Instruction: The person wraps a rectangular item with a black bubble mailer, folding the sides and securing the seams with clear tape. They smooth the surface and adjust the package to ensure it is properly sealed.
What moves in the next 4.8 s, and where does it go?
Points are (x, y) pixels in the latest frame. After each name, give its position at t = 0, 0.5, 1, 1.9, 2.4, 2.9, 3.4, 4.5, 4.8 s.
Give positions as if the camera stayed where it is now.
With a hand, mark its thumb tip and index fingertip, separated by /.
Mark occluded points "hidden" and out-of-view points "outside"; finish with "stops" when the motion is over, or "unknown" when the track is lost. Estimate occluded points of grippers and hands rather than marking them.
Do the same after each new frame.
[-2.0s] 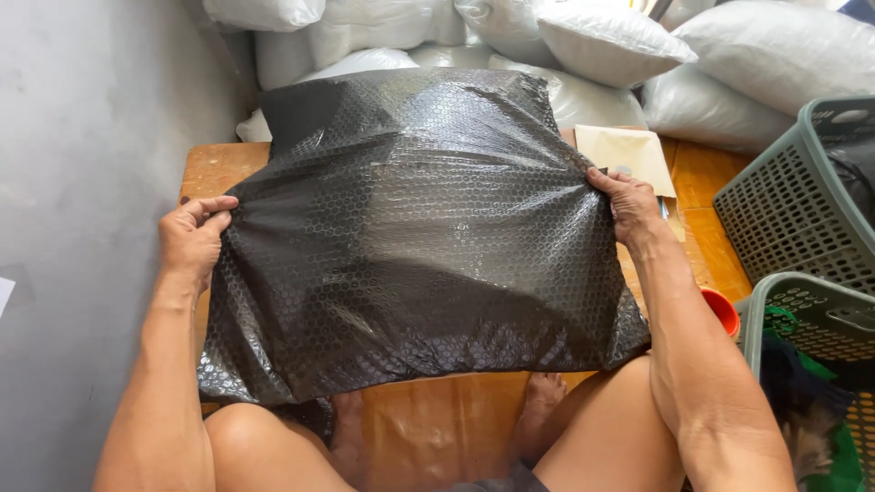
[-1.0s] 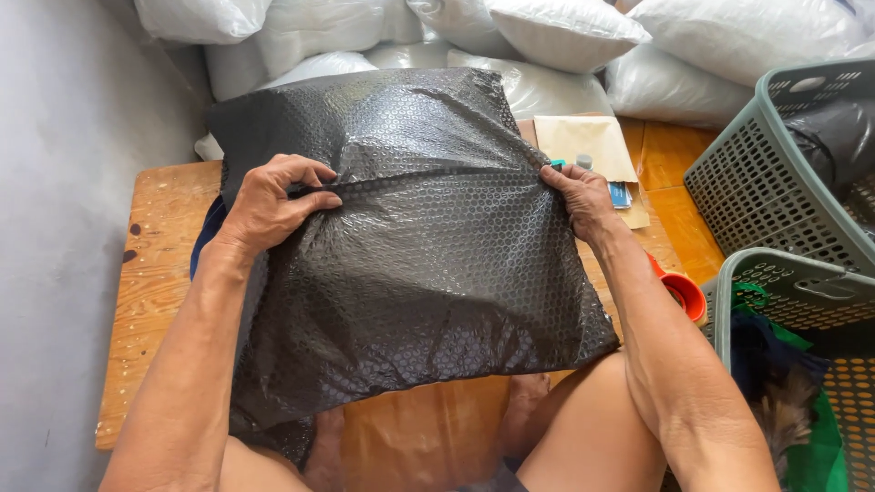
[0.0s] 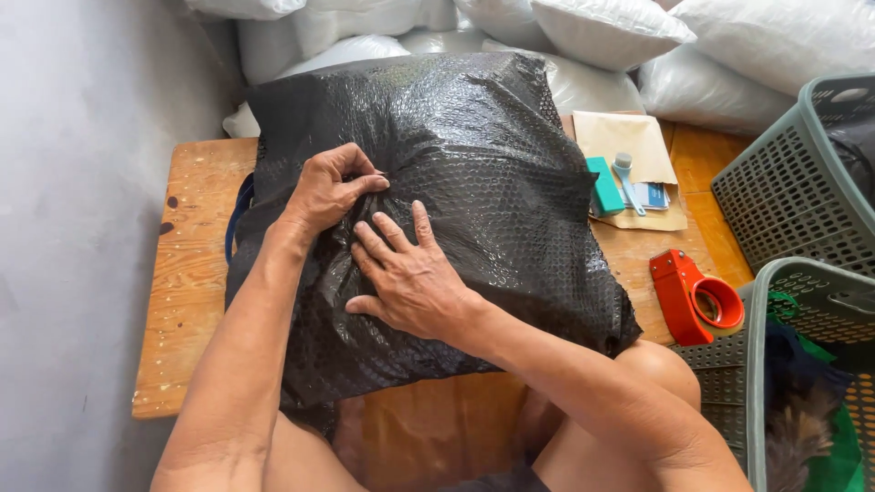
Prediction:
black bubble wrap package: (421, 221) (416, 230) (419, 230) (417, 233) (423, 231) (428, 230) (449, 229) (431, 229) (425, 225)
red tape dispenser: (693, 297) (693, 297) (693, 297) (693, 297) (693, 297) (693, 297) (694, 293) (729, 296) (729, 296)
left hand: (388, 185)/(378, 178) (387, 183)/(376, 179) (387, 179)/(374, 175) (384, 164)/(370, 130) (439, 243)/(424, 185) (512, 218)/(452, 160) (515, 220)/(455, 159) (543, 234)/(531, 184) (546, 236)/(533, 184)
right hand: (342, 312)/(350, 247) (392, 262)/(399, 201) (476, 167)/(482, 165) (476, 168)/(487, 169) (501, 169)/(506, 167) (532, 173)/(536, 169) (653, 295)/(696, 282) (580, 120)/(573, 134) (534, 122)/(537, 132)

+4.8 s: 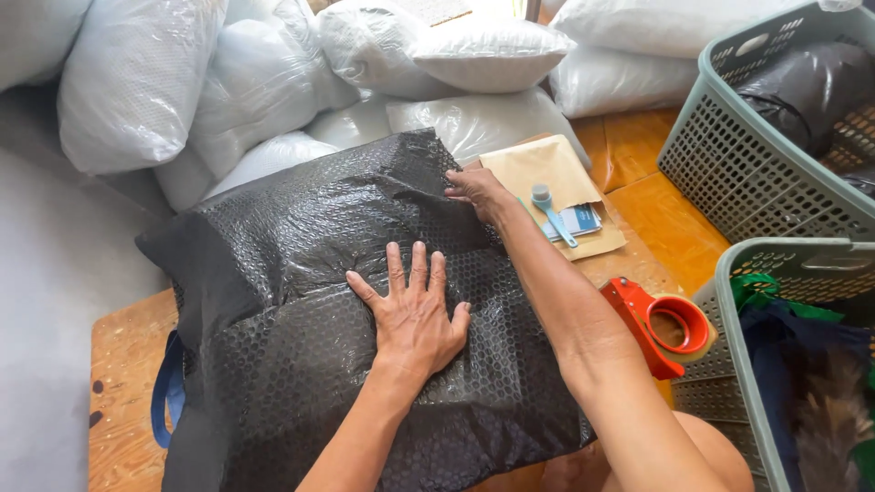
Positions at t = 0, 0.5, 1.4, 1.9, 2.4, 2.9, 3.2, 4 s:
black bubble wrap package: (362, 314) (353, 323) (350, 328) (345, 344) (318, 361) stops
red tape dispenser: (656, 325) (656, 325) (651, 321) (560, 380) outside outside outside outside
left hand: (463, 311)/(437, 258) (461, 310)/(439, 260) (471, 307)/(440, 261) (474, 279)/(428, 235) (216, 468)/(336, 355) (317, 481)/(353, 389) (353, 446)/(362, 398) (336, 455)/(343, 407)
right hand: (444, 173)/(456, 177) (479, 175)/(491, 166) (642, 318)/(661, 307) (588, 314)/(568, 332) (431, 460)/(431, 435) outside/(432, 477) outside outside

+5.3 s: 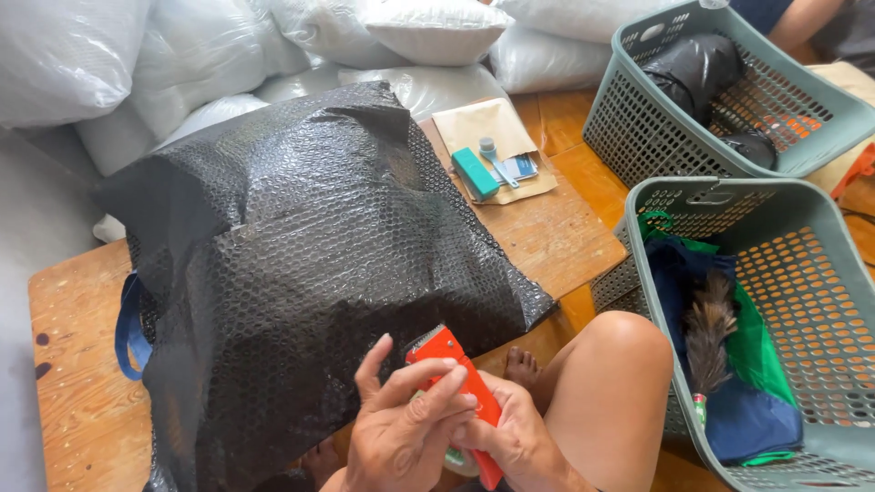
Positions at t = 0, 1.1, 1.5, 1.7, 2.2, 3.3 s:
red tape dispenser: (457, 390) (564, 226) (568, 234) stops
piece of clear tape: (440, 376) (357, 311) (405, 339) (435, 338) (426, 344) (449, 317)
left hand: (457, 399)/(446, 362) (265, 348)/(328, 278) (282, 370)/(376, 299) (312, 381)/(394, 304) (385, 469)/(378, 332) (449, 327)/(409, 278)
right hand: (453, 422)/(437, 384) (537, 237)/(570, 227) (477, 299)/(467, 284) (456, 332)/(435, 309) (433, 339)/(435, 340) (460, 317)/(457, 311)

